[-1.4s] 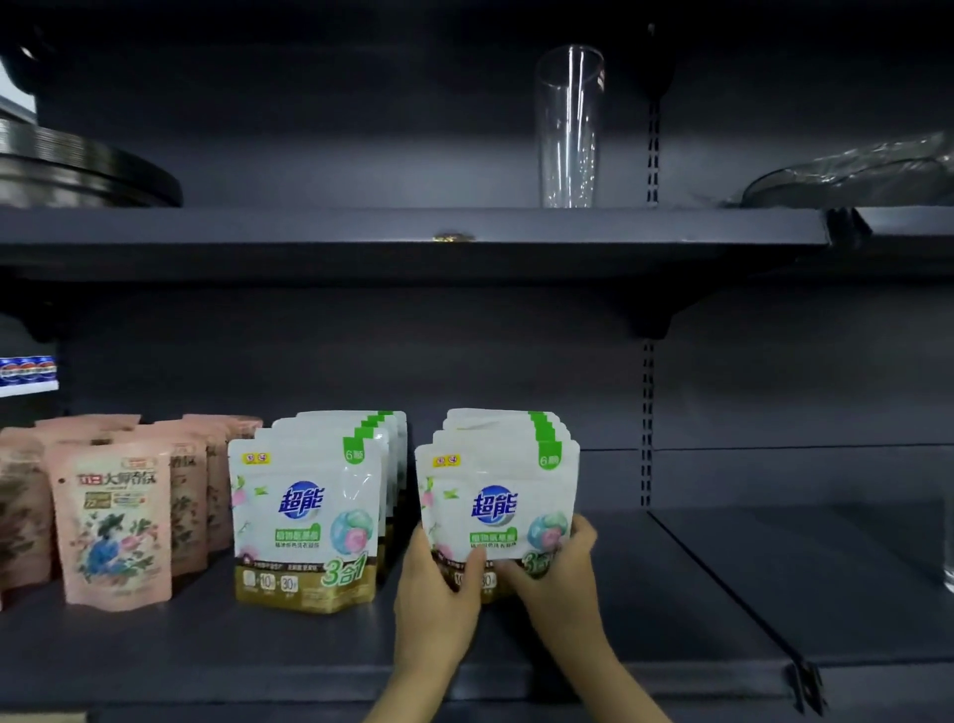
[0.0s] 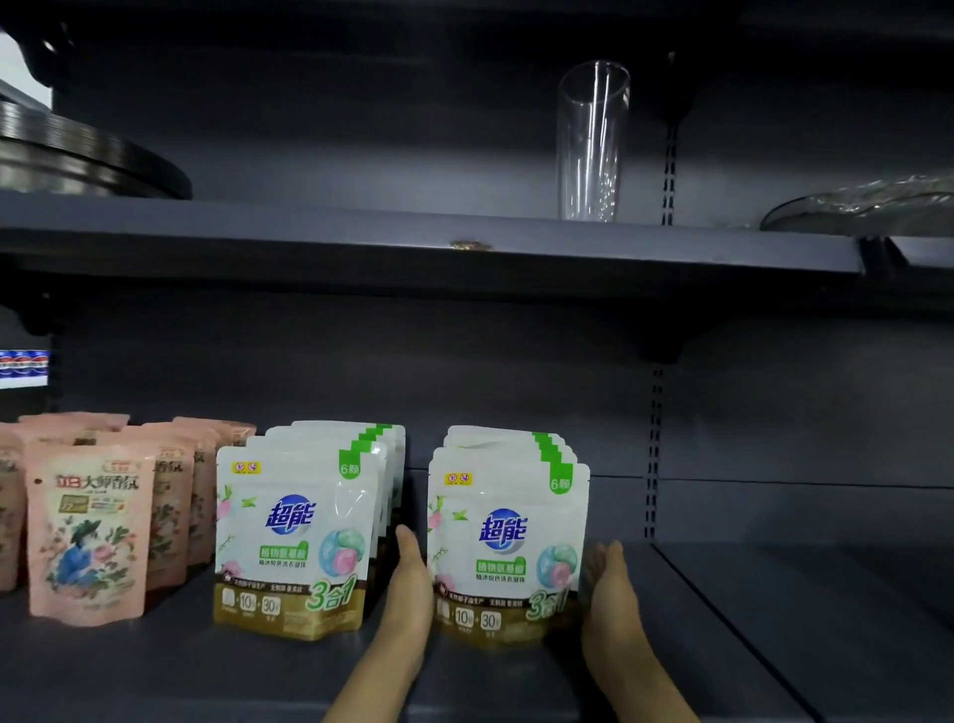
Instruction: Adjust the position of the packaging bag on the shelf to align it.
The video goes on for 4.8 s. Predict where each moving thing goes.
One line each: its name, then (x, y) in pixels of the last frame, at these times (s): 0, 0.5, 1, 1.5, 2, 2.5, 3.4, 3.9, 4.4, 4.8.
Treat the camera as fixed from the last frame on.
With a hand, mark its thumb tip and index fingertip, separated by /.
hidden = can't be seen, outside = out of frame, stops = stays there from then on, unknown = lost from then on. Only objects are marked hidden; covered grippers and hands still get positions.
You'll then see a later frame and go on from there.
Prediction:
row of white and green detergent pouches: (295, 531) (295, 531) (295, 531) (295, 531) (261, 532) (298, 531) stops
row of pink floral pouches: (92, 529) (92, 529) (92, 529) (92, 529) (92, 529) (92, 529) (92, 529) (92, 529) (120, 528) (127, 527)
left hand: (411, 523)/(457, 534) (439, 523)/(477, 532) (445, 410)/(438, 380) (279, 352)/(278, 325) (166, 472)/(202, 465) (201, 504)/(270, 523) (146, 388)/(166, 361) outside (44, 497)/(118, 515) (72, 502)/(129, 517)
right hand: (607, 545)/(571, 545) (575, 540)/(546, 555) (627, 420)/(612, 412) (421, 390)/(410, 368) (361, 500)/(378, 500) (387, 520)/(352, 531) (360, 412)/(360, 384) (115, 461)/(103, 447) (189, 511)/(128, 536) (186, 513)/(141, 525)

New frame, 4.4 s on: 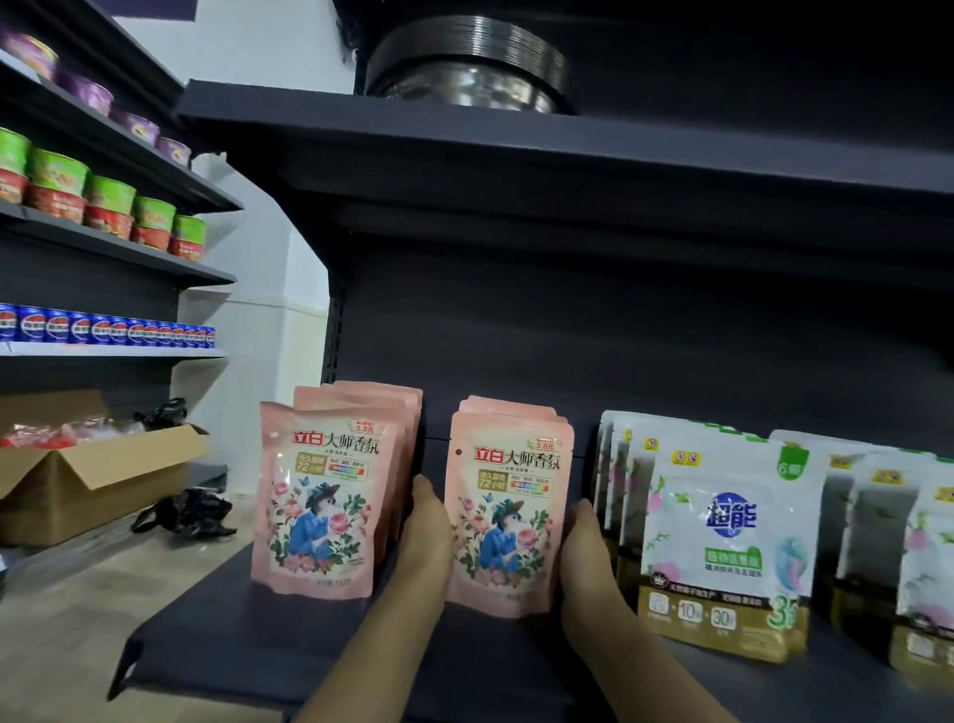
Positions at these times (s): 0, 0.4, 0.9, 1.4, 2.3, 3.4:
row of pink floral pouches: (320, 499) (320, 499) (320, 499) (320, 499) (320, 499) (340, 500)
left hand: (420, 470)/(474, 496) (438, 477)/(494, 499) (427, 471)/(484, 503) (435, 458)/(497, 492) (218, 301)/(245, 300) (274, 430)/(350, 467)
right hand: (574, 499)/(515, 520) (558, 501)/(506, 509) (567, 496)/(513, 506) (564, 486)/(514, 497) (430, 360)/(428, 330) (411, 462)/(361, 469)

